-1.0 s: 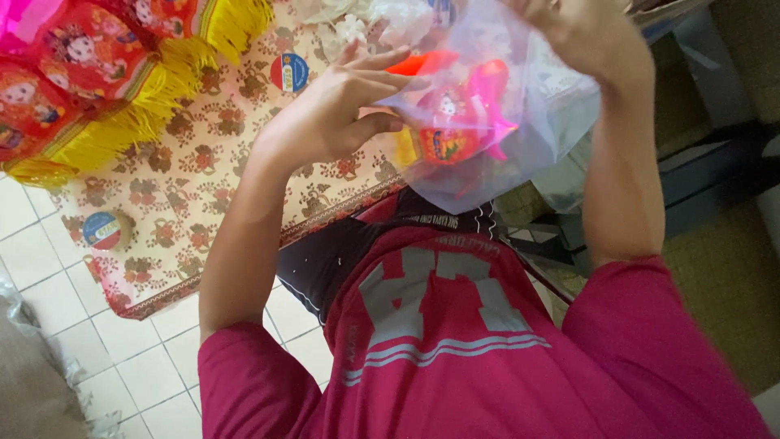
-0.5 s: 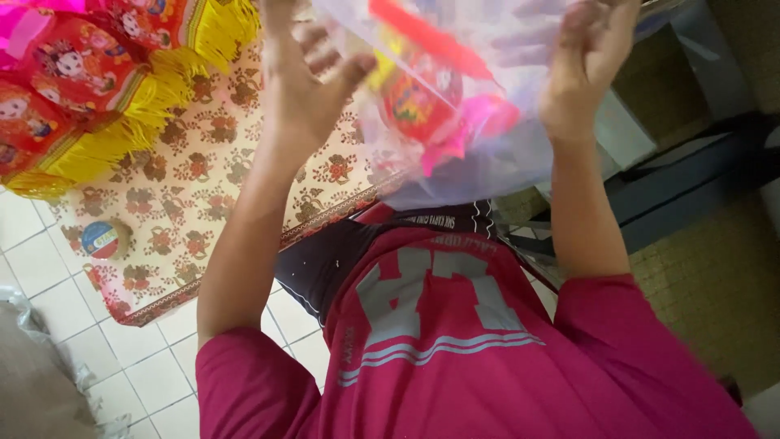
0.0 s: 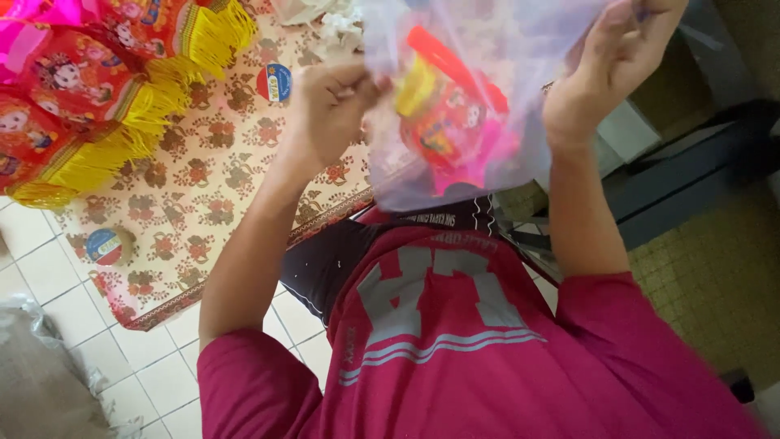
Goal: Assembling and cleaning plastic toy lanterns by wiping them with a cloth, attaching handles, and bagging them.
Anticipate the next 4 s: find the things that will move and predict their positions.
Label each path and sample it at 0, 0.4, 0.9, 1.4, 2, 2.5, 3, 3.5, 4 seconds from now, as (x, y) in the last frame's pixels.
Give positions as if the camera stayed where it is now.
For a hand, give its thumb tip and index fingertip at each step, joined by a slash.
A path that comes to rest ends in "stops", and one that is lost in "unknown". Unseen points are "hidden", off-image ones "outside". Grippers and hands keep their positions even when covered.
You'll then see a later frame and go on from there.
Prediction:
clear plastic bag: (463, 98) (412, 108) (414, 87) (440, 78) (462, 65) (407, 79) (391, 95) (397, 74) outside
red and pink toy lantern with handle: (447, 122) (416, 169) (415, 94) (435, 102) (442, 95) (398, 94) (393, 93) (404, 22) outside
left hand: (387, 78)/(368, 108) (267, 25)/(293, 61) (332, 45)/outside (301, 55)/(311, 59) (274, 57)/(266, 57) (223, 26)/(222, 13) (201, 22)/outside (292, 32)/outside outside
right hand: (631, 8)/(622, 15) (574, 39)/(572, 33) (509, 12)/(495, 22) (618, 12)/outside (643, 68)/(653, 49) (596, 13)/outside (584, 6)/outside (459, 45)/outside unknown

